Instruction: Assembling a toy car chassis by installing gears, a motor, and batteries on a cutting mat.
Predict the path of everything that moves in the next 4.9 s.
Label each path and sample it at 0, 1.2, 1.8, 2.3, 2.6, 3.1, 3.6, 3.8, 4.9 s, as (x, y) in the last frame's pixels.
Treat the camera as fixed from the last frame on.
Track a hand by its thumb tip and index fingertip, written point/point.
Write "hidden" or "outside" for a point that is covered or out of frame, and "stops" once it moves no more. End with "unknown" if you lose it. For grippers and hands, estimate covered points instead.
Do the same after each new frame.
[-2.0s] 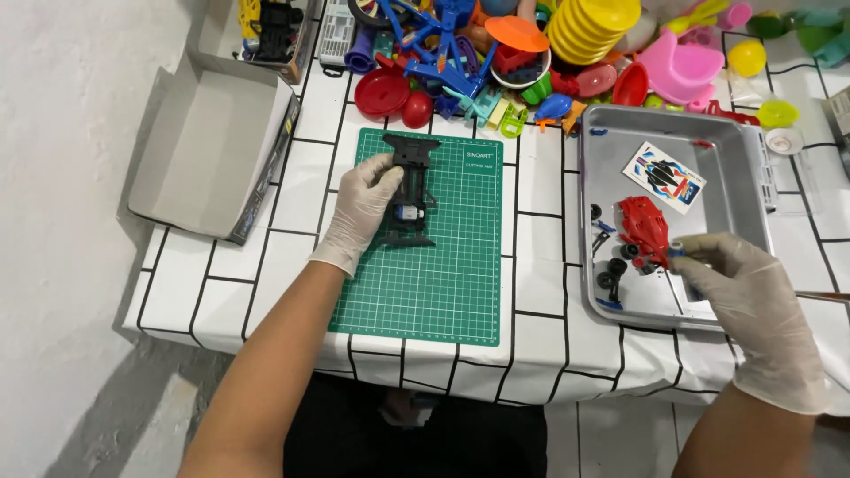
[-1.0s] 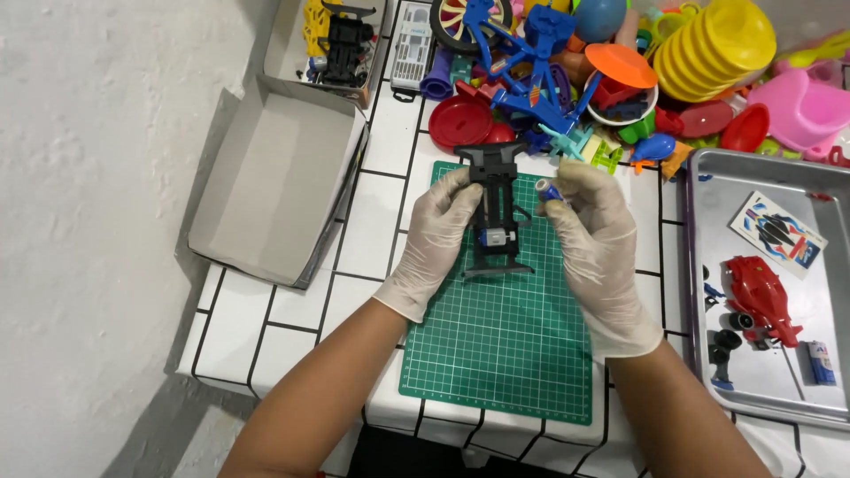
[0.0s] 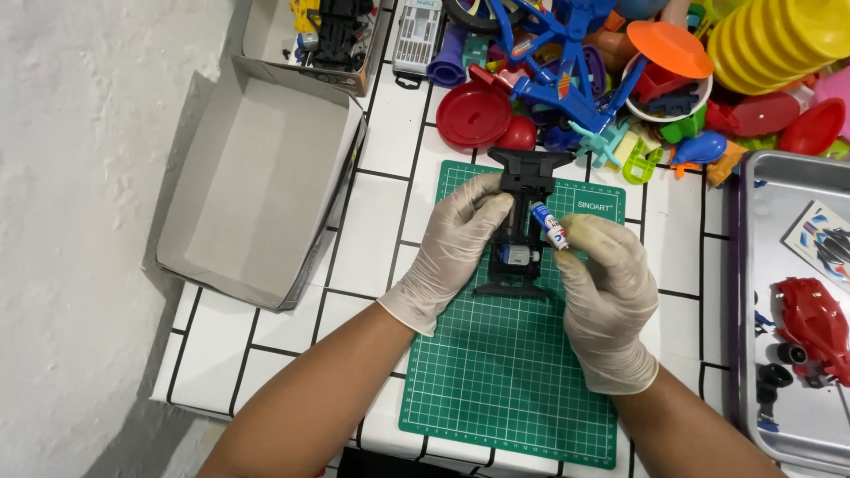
black toy car chassis: (521, 223) (524, 227) (530, 223) (535, 222) (534, 222) (540, 226) (537, 225) (538, 231) (545, 231)
blue and white AA battery: (549, 226) (522, 225) (528, 216) (530, 217) (531, 219) (534, 223) (530, 219) (533, 223) (539, 227)
left hand: (518, 196)/(522, 182) (523, 201)/(530, 187) (538, 207)/(534, 177) (540, 213)/(529, 180) (538, 215)/(528, 182) (545, 224)/(537, 193) (546, 224)/(541, 198) (545, 228)/(541, 199) (548, 233)/(544, 205)
right hand: (559, 248)/(576, 225) (521, 243)/(523, 227) (532, 243)/(571, 195) (532, 240)/(566, 199) (527, 240)/(557, 203) (522, 245)/(553, 207) (534, 237)/(557, 204) (600, 214)/(580, 210) (538, 253)/(531, 233)

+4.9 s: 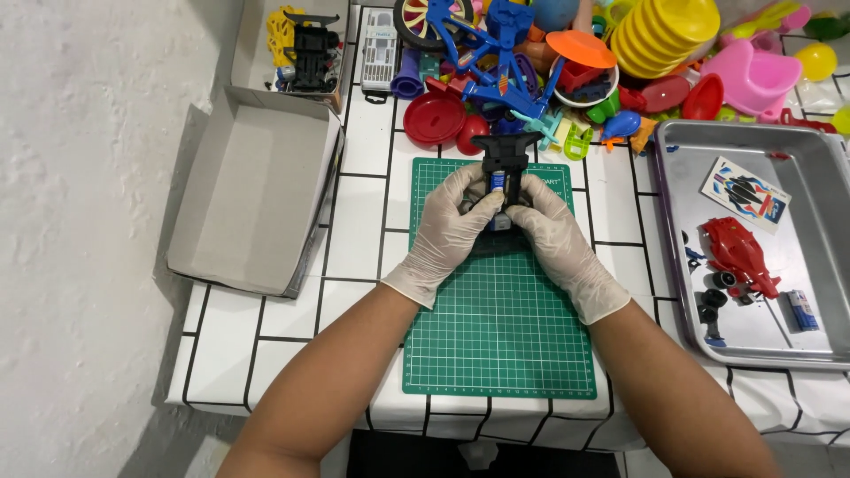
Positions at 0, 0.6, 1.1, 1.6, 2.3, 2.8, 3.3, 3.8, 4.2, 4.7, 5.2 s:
black toy car chassis: (502, 193) (502, 194) (554, 237) (557, 241) (511, 197) (516, 195) (517, 198) stops
blue and white AA battery: (497, 190) (495, 189) (545, 233) (549, 237) (501, 191) (510, 192) (511, 193) stops
blue and white AA battery: (802, 311) (802, 311) (802, 306) (802, 302) (630, 150) (536, 189) (524, 198) stops
left hand: (504, 193)/(498, 172) (505, 192)/(499, 171) (549, 236)/(551, 207) (554, 239)/(556, 210) (508, 192)/(506, 168) (519, 195)/(509, 166) (524, 195)/(515, 167) (521, 194)/(513, 169) (520, 194)/(516, 171) (522, 194)/(516, 170) (530, 199)/(520, 173)
right hand: (499, 211)/(491, 196) (519, 200)/(502, 186) (759, 262)/(750, 247) (805, 315)/(799, 308) (626, 156)/(637, 112) (518, 196)/(542, 158) (525, 193)/(532, 165) (522, 196)/(530, 163) (521, 196)/(529, 168) (525, 194)/(560, 160) (517, 201)/(522, 185)

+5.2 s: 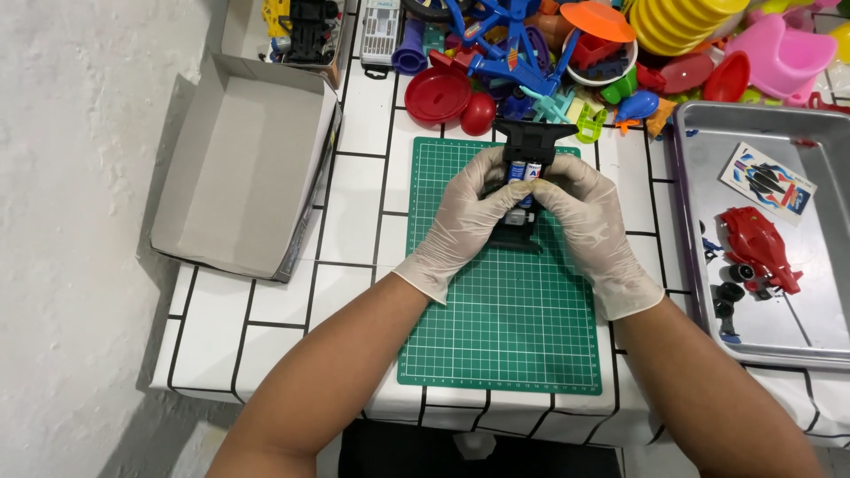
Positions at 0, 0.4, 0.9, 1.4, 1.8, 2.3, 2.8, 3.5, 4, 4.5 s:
black toy car chassis: (525, 185) (527, 192) stops
left hand: (537, 181)/(526, 153) (548, 195)/(533, 163) (554, 204)/(539, 175) (553, 207)/(540, 168) (557, 209)/(540, 166) (556, 207)/(539, 165) (555, 205)/(539, 162) (548, 196)/(534, 157) stops
right hand: (522, 184)/(529, 166) (538, 176)/(543, 159) (549, 168)/(557, 155) (543, 170)/(556, 158) (544, 171)/(555, 161) (545, 171)/(554, 162) (541, 169)/(551, 159) (562, 163)/(551, 159) (554, 167)/(548, 160) (551, 169)/(549, 166)

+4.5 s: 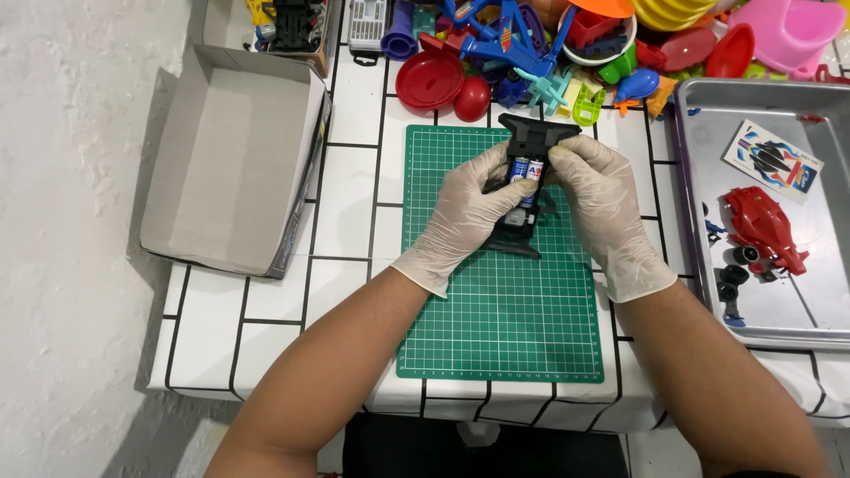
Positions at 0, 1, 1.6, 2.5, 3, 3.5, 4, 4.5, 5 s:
blue and white AA battery: (531, 182) (543, 188) (540, 185) (513, 169) (522, 173) (529, 173) (550, 165) (515, 203) hidden
left hand: (549, 184)/(537, 139) (550, 191)/(541, 140) (547, 187)/(537, 141) (538, 170)/(518, 126) (526, 166)/(519, 132) (525, 167)/(522, 137) (525, 167)/(518, 141) (521, 162)/(511, 143) (512, 154)/(509, 142)
right hand: (549, 154)/(548, 150) (548, 161)/(548, 135) (544, 159)/(545, 138) (527, 172)/(540, 137) (525, 168)/(535, 144) (524, 171)/(544, 152) (546, 158)/(572, 126) (533, 180)/(525, 157) (515, 183)/(522, 176)

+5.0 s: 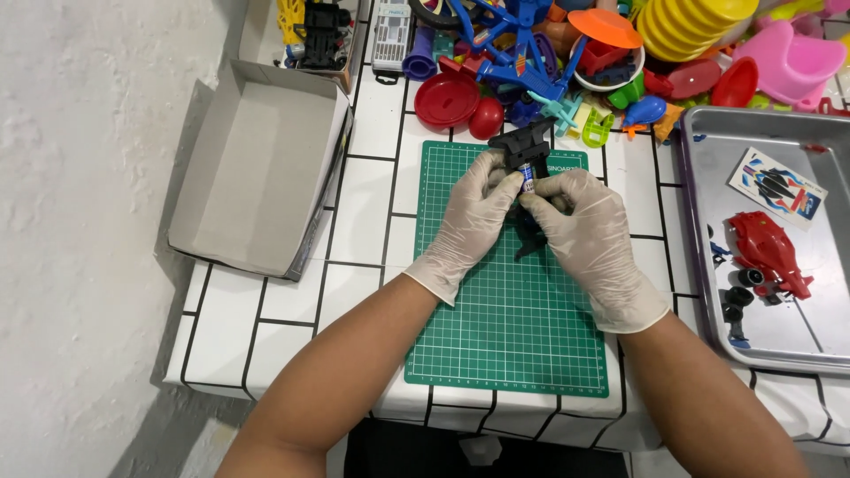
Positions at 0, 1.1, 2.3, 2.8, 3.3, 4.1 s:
black toy car chassis: (531, 189) (533, 193) (527, 203) (521, 206) (520, 212) (515, 254)
blue and white AA battery: (527, 181) (817, 216) (826, 312) stops
blue and white AA battery: hidden (827, 274) outside stops
left hand: (524, 171)/(521, 160) (520, 177)/(527, 158) (518, 184)/(524, 167) (515, 184)/(520, 173) (516, 187)/(521, 176) (499, 231)/(489, 247)
right hand: (525, 198)/(533, 192) (823, 250)/(803, 243) (703, 306)/(714, 314) (662, 321)/(678, 324) (669, 320)/(684, 318) (576, 369)/(581, 338)

